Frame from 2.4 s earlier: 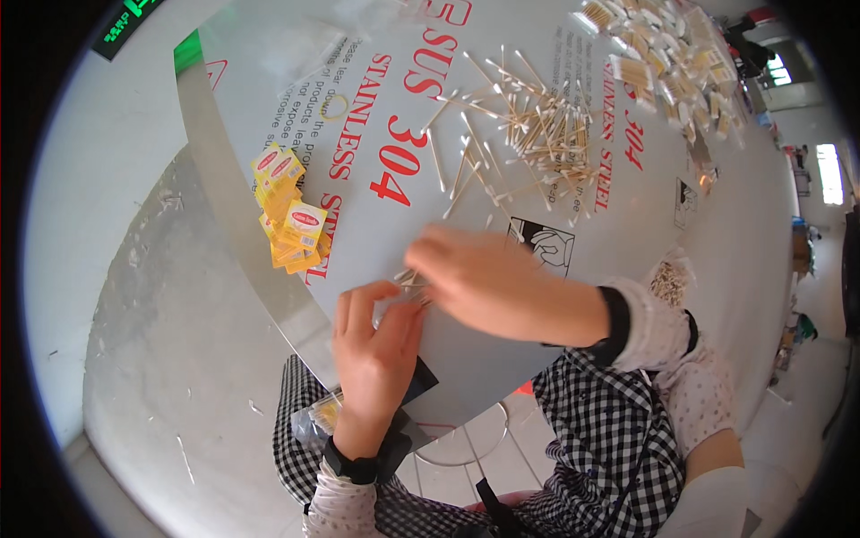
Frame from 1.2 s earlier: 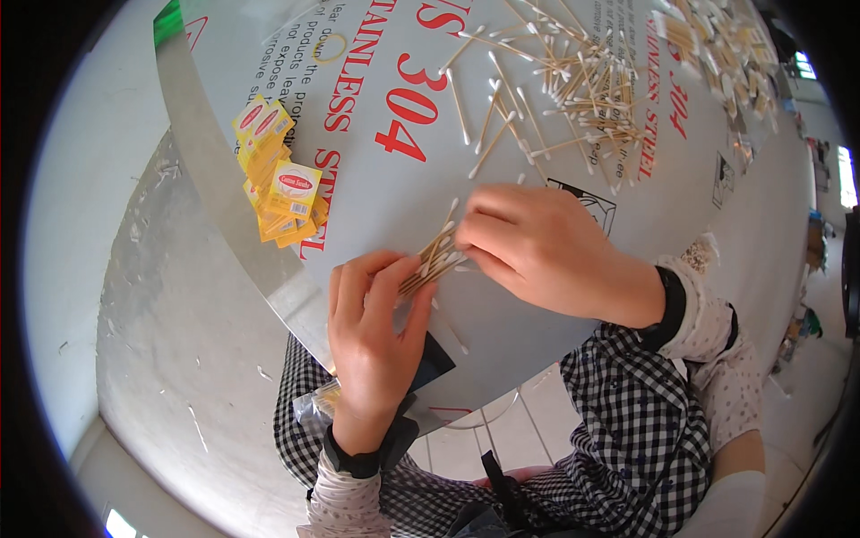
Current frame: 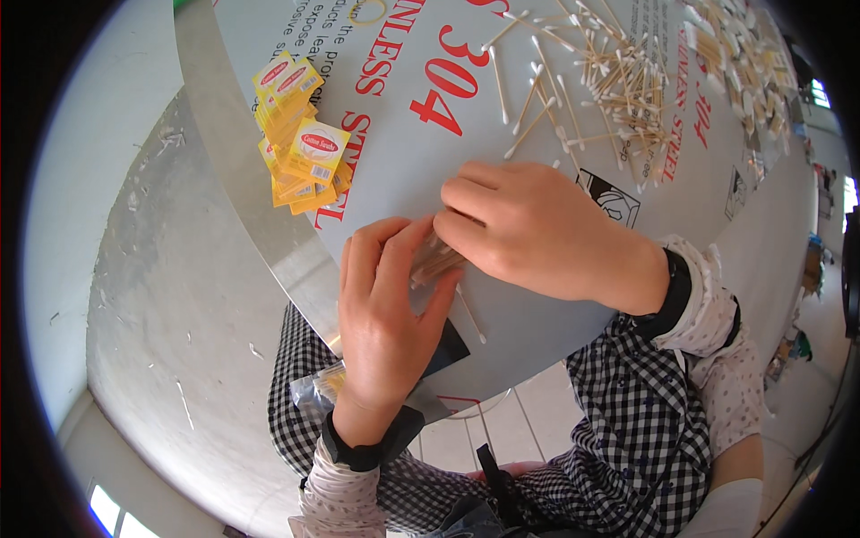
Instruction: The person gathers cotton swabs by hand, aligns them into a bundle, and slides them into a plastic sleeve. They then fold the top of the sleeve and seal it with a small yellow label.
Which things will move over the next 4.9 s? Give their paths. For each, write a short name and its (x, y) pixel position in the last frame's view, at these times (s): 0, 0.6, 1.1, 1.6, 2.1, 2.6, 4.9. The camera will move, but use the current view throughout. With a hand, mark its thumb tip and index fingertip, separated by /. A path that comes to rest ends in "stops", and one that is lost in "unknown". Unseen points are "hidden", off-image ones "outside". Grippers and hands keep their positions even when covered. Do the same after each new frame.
bundle of cotton swabs: (433, 261) (435, 264) (429, 267) (454, 256) (459, 230) (472, 227) (456, 210)
single cotton swab: (529, 129) (529, 129) (529, 129) (529, 129) (529, 129) (504, 136) hidden
left hand: (438, 279)/(425, 225) (425, 286)/(415, 232) (425, 325)/(426, 314) (433, 285)/(425, 274) (440, 262)/(446, 249) (456, 274)/(459, 246) (502, 271)/(464, 206)
right hand: (473, 240)/(476, 230) (696, 249)/(701, 243) (651, 252)/(646, 234) (558, 202)/(556, 194) (513, 278)/(512, 267) (534, 127)/(540, 109) (779, 403)/(776, 376)

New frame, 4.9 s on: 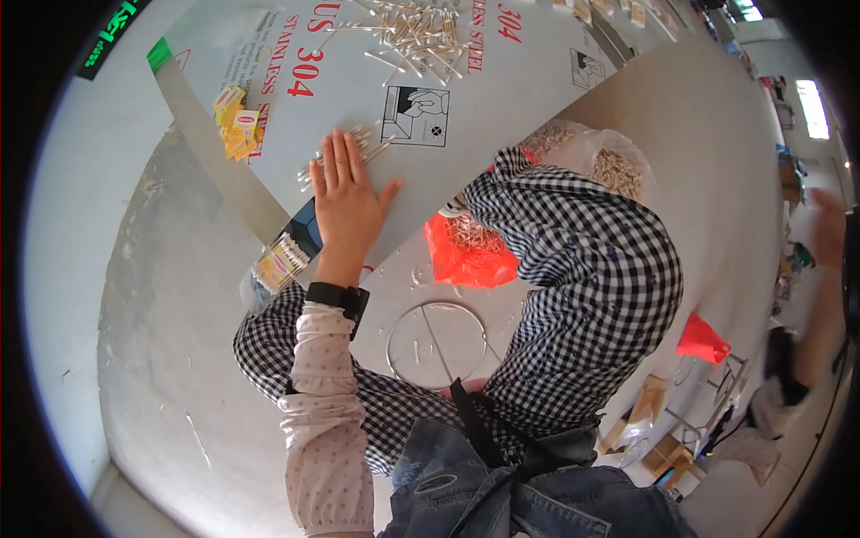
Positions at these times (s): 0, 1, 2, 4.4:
bundle of cotton swabs: (347, 152) (369, 188) (369, 174) (354, 196)
left hand: (391, 184)/(344, 142) (431, 214)/(365, 167) (390, 183)/(339, 150) (297, 205)/(283, 183)
right hand: (722, 185)/(702, 169) (387, 140)/(384, 132) (398, 179)/(355, 121) (386, 144)/(376, 140)

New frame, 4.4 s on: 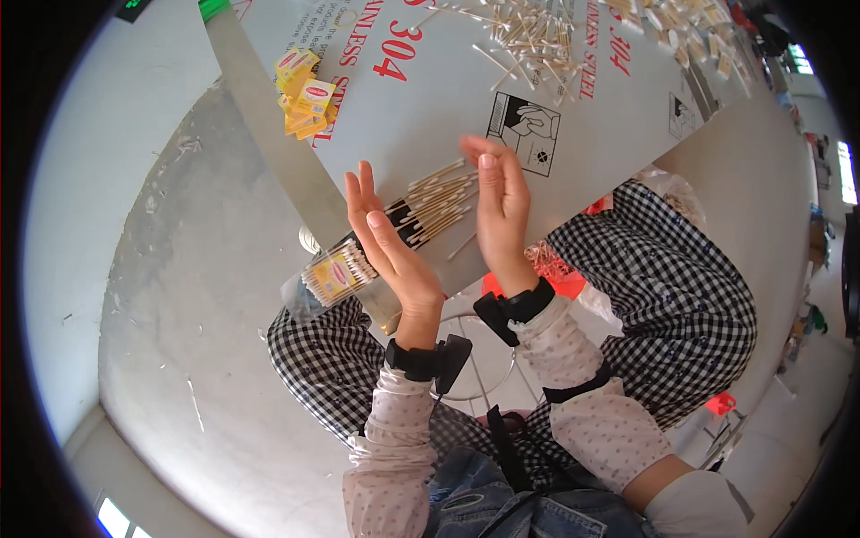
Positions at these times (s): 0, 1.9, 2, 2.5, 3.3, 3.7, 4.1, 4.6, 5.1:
bundle of cotton swabs: (433, 204) (431, 188) (445, 208) (439, 195) (416, 167) (414, 170) (421, 166) (412, 163) (412, 163)
left hand: (369, 208)/(347, 171) (472, 205)/(422, 150) (493, 243)/(442, 179) (495, 228)/(435, 177) (457, 183)/(404, 140) (407, 191)/(403, 183) (417, 186)/(412, 180) (431, 218)/(428, 213) (432, 211)/(429, 206)
right hand: (485, 153)/(470, 143) (550, 145)/(518, 120) (565, 167)/(536, 142) (519, 160)/(499, 139) (501, 167)/(494, 152) (460, 181)/(460, 161) (457, 187)/(461, 168) (467, 175)/(471, 158) (473, 171)/(475, 155)

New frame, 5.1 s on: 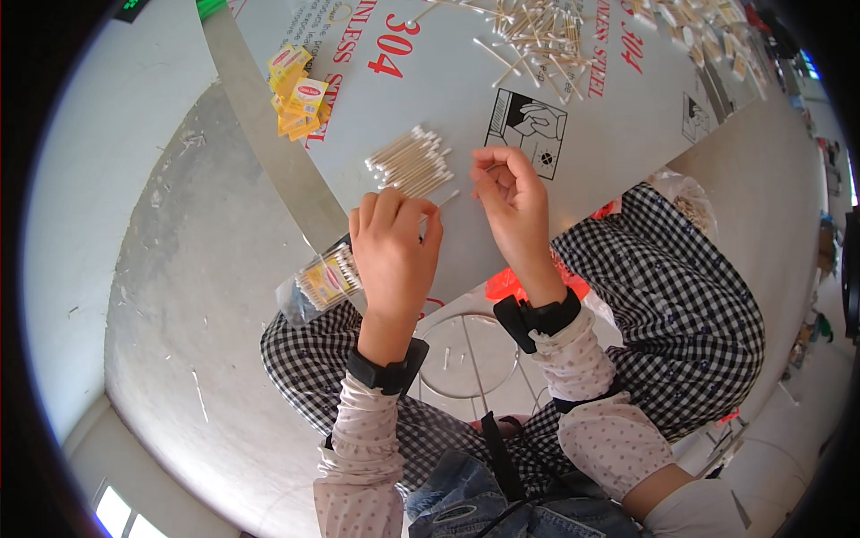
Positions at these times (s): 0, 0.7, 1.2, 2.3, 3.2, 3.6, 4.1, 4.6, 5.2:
bundle of cotton swabs: (410, 164) (407, 171) (422, 195) (436, 202) (428, 198) (432, 200) (447, 196) stops
left hand: (430, 215)/(426, 210) (337, 155)/(338, 126) (435, 197)/(374, 154) (390, 199)/(368, 148) (361, 207)/(344, 159) unknown
right hand: (474, 173)/(476, 156) (430, 100)/(408, 99) (517, 138)/(476, 121) (505, 150)/(460, 129) (463, 232)/(464, 231) (471, 238)/(469, 232) (505, 213)/(509, 202) (489, 228)/(484, 224) (493, 220)/(486, 213)

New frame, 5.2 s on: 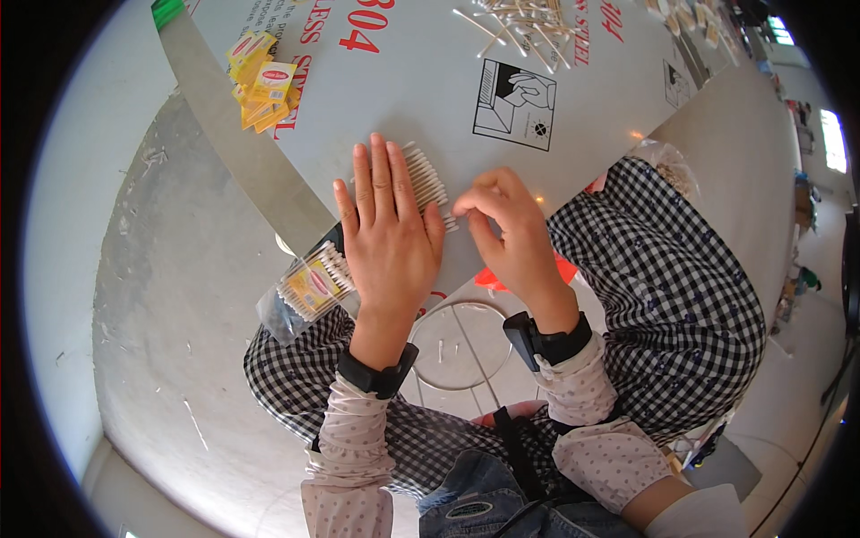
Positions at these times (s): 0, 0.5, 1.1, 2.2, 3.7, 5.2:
bundle of cotton swabs: (415, 191) (416, 190) hidden hidden (418, 206) (393, 212)
right hand: (470, 210)/(462, 204) (471, 203)/(459, 192) (467, 185)/(454, 175) (464, 172)/(449, 163) (466, 139)/(427, 132) (374, 184)/(358, 141)

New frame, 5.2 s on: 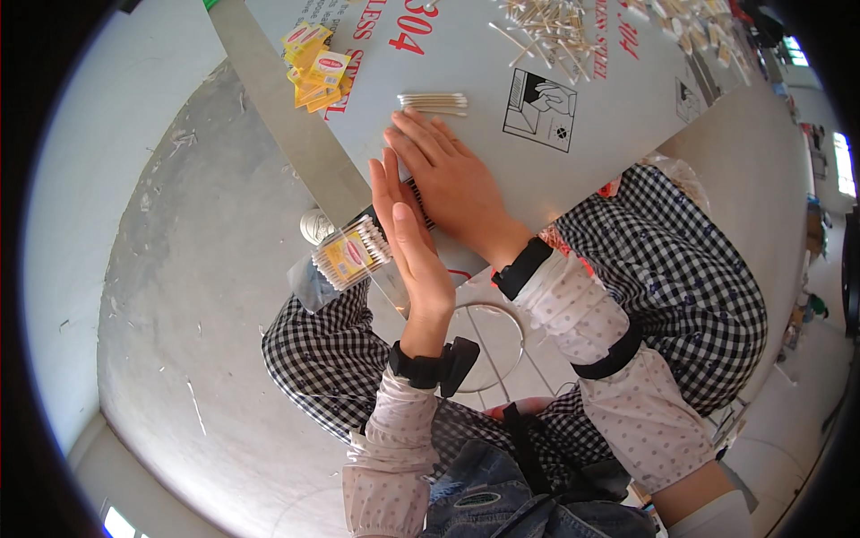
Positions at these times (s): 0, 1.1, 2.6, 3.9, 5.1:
bundle of cotton swabs: (423, 199) (422, 199) (430, 199) (391, 238) (385, 246)
left hand: (396, 198)/(376, 158) (413, 186)/(398, 145) (343, 253)/(290, 207) (357, 228)/(345, 234) (358, 234)/(349, 237)
right hand: (406, 174)/(394, 134) (421, 167)/(400, 129) (432, 161)/(402, 125) (392, 190)/(353, 162) (432, 196)/(421, 187)

